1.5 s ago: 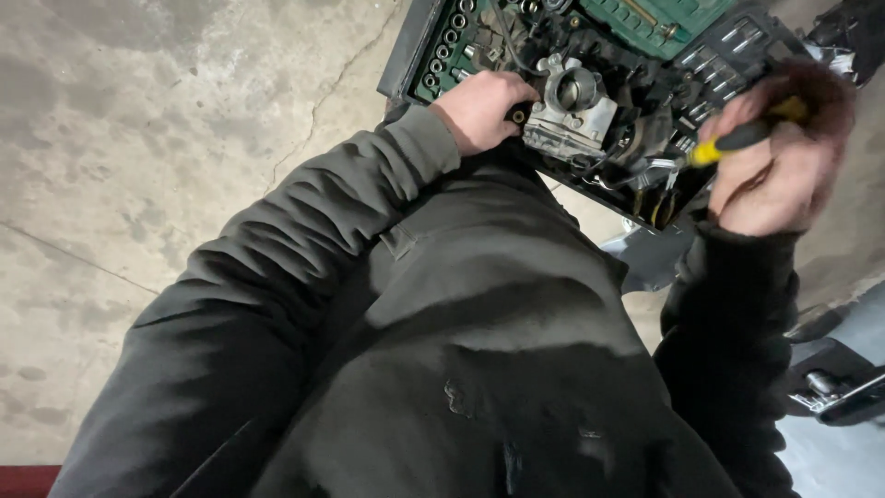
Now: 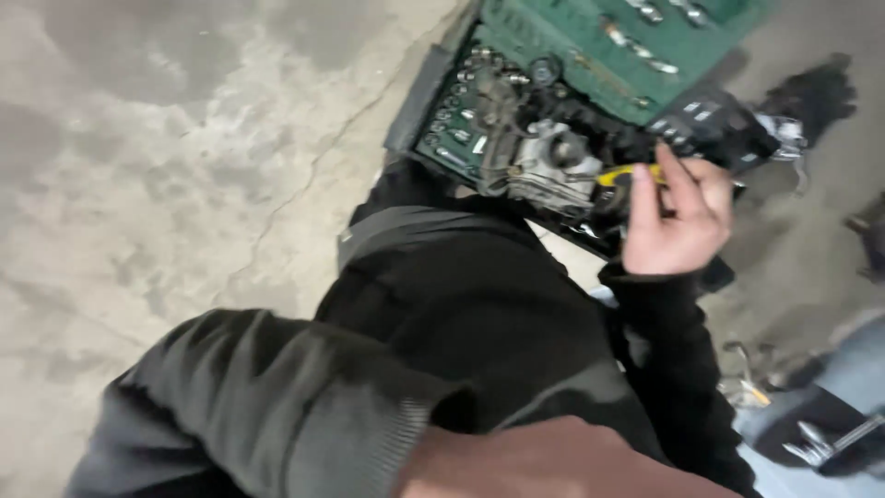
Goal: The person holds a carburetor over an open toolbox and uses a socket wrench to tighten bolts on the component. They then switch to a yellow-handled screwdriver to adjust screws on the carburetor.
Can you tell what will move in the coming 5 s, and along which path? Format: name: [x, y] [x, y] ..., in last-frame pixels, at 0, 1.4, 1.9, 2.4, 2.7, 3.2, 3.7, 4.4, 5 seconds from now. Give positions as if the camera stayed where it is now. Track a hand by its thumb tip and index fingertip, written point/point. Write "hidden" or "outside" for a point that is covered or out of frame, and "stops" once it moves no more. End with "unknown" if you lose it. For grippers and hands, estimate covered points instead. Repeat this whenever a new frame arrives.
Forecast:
yellow and black screwdriver: [629, 176] [625, 179] [621, 175] [631, 170] [651, 170] [636, 177] [642, 171] [651, 126] [644, 131]
left hand: outside/[687, 491] [632, 456]/[628, 444] [644, 456]/[626, 435] [530, 211]/[583, 117] [523, 203]/[575, 124] [531, 206]/[576, 124] [525, 204]/[573, 124] stops
right hand: [646, 170]/[669, 148] [636, 178]/[657, 169] [630, 176]/[647, 169] [631, 170]/[656, 157] [654, 176]/[678, 153] [642, 185]/[661, 152] [645, 179]/[671, 141] [667, 138]/[678, 110] [649, 126]/[678, 131]

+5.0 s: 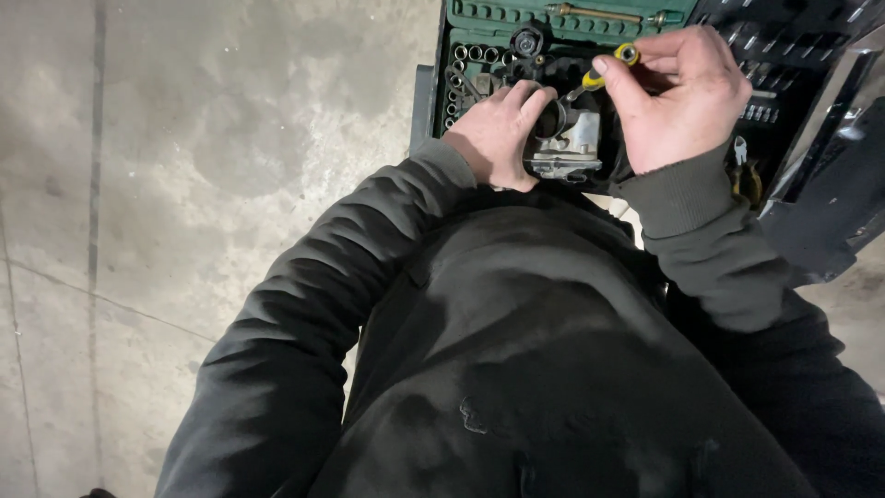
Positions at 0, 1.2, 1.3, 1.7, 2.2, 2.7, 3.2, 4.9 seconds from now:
yellow and black screwdriver: [603, 72] [585, 76] [590, 79] [591, 75] [634, 94] [639, 77] [540, 74] [526, 90]
left hand: [535, 185]/[552, 88] [533, 182]/[552, 86] [532, 183]/[551, 87] [534, 182]/[552, 88] [535, 180]/[552, 88] [533, 185]/[531, 79] [526, 193]/[499, 124] [544, 100]/[532, 81]
right hand: [608, 64]/[640, 56] [579, 83]/[593, 48] [582, 83]/[595, 50] [583, 82]/[600, 47] [652, 99]/[676, 69] [662, 85]/[684, 52] [554, 78]/[564, 47] [542, 69]/[551, 79]

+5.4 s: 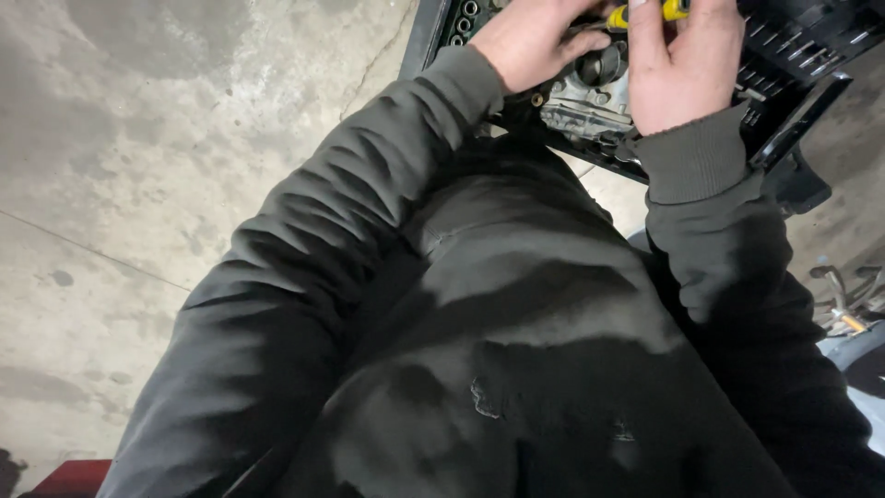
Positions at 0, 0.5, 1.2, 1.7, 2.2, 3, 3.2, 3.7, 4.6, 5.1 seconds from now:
yellow and black screwdriver: [628, 17] [638, 13] [612, 55] [608, 67] [610, 62] [707, 100] [677, 115] [729, 93] [695, 65] [690, 73]
right hand: [650, 1]/outside [667, 17]/outside [590, 63]/[620, 38] [596, 88]/[600, 18] [609, 62]/outside [684, 93]/[690, 78] [661, 115]/[667, 92] [714, 96]/[716, 89] [693, 72]/[721, 45] [685, 82]/[719, 61]

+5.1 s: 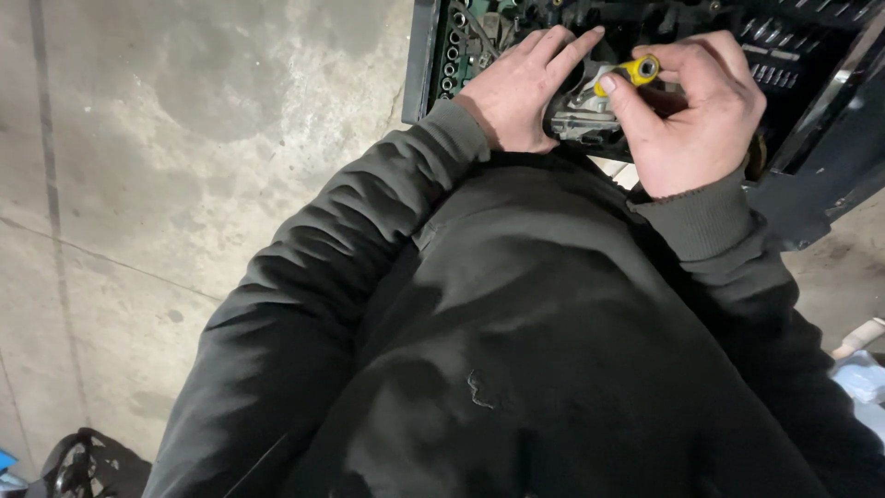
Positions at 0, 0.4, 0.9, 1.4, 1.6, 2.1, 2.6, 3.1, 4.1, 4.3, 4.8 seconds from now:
yellow and black screwdriver: [619, 79] [616, 88] [602, 86] [601, 81] [603, 82] [602, 87] [606, 89] [607, 90] [610, 88] [599, 91] [603, 87]
right hand: [618, 87]/[643, 63] [597, 91]/[642, 86] [586, 98]/[607, 50] [582, 101]/[610, 45] [607, 100]/[621, 49] [615, 103]/[620, 61] [624, 108]/[625, 59] [621, 110]/[622, 62] [620, 108]/[624, 65] [597, 111]/[610, 60] [593, 106]/[610, 62]

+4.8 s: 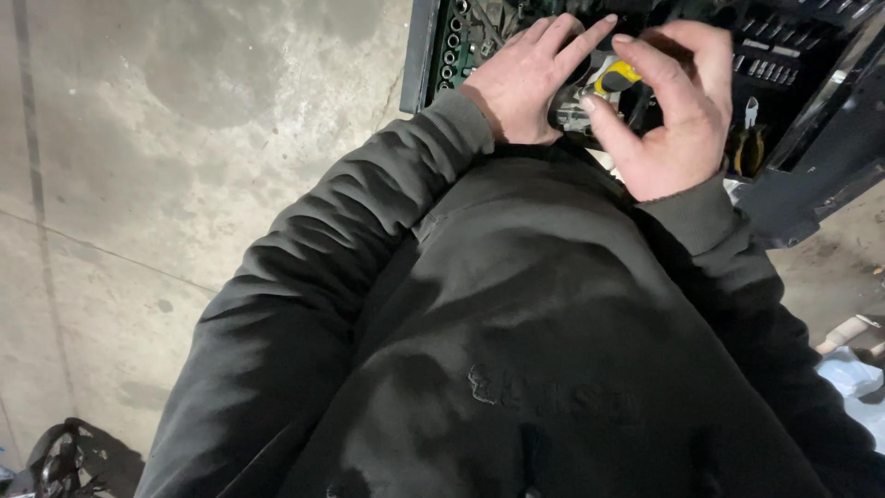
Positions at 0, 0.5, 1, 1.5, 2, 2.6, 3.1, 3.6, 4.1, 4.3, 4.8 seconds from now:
yellow and black screwdriver: [614, 77] [583, 80] [616, 76] [666, 14] [638, 6] [632, 11] [626, 14] [626, 13] [633, 14] [635, 14] [640, 12]
right hand: [602, 97]/[623, 52] [596, 122]/[607, 64] [617, 91]/[628, 61] [679, 31]/outside [646, 1]/outside outside [649, 31]/[659, 2] [656, 25]/[664, 11] unknown

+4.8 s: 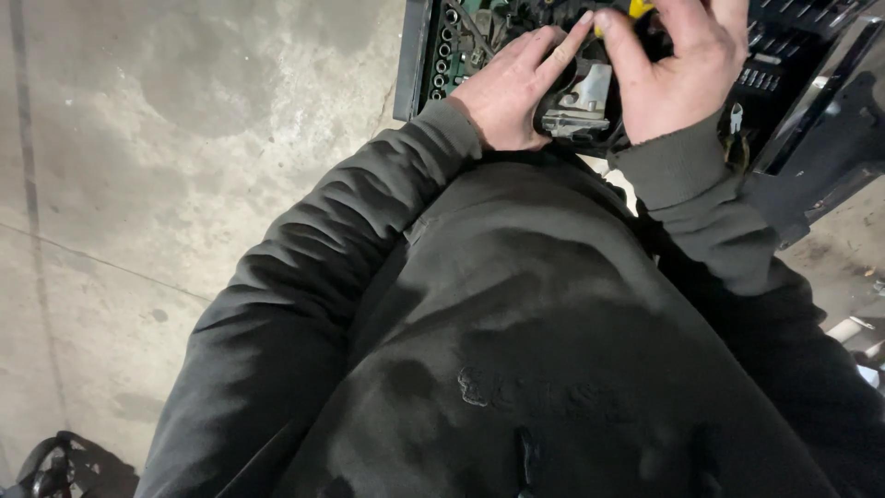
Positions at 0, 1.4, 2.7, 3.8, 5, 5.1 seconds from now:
yellow and black screwdriver: [618, 19] [613, 23] [624, 74] [619, 107] outside outside
left hand: [549, 139]/[585, 16] [548, 133]/[588, 15] [543, 132]/[590, 19] [541, 136]/[574, 18] [570, 108]/[559, 93] [571, 108]/[558, 93]
right hand: [612, 19]/outside [618, 29]/outside [627, 82]/[658, 34] [575, 144]/[605, 59] outside outside

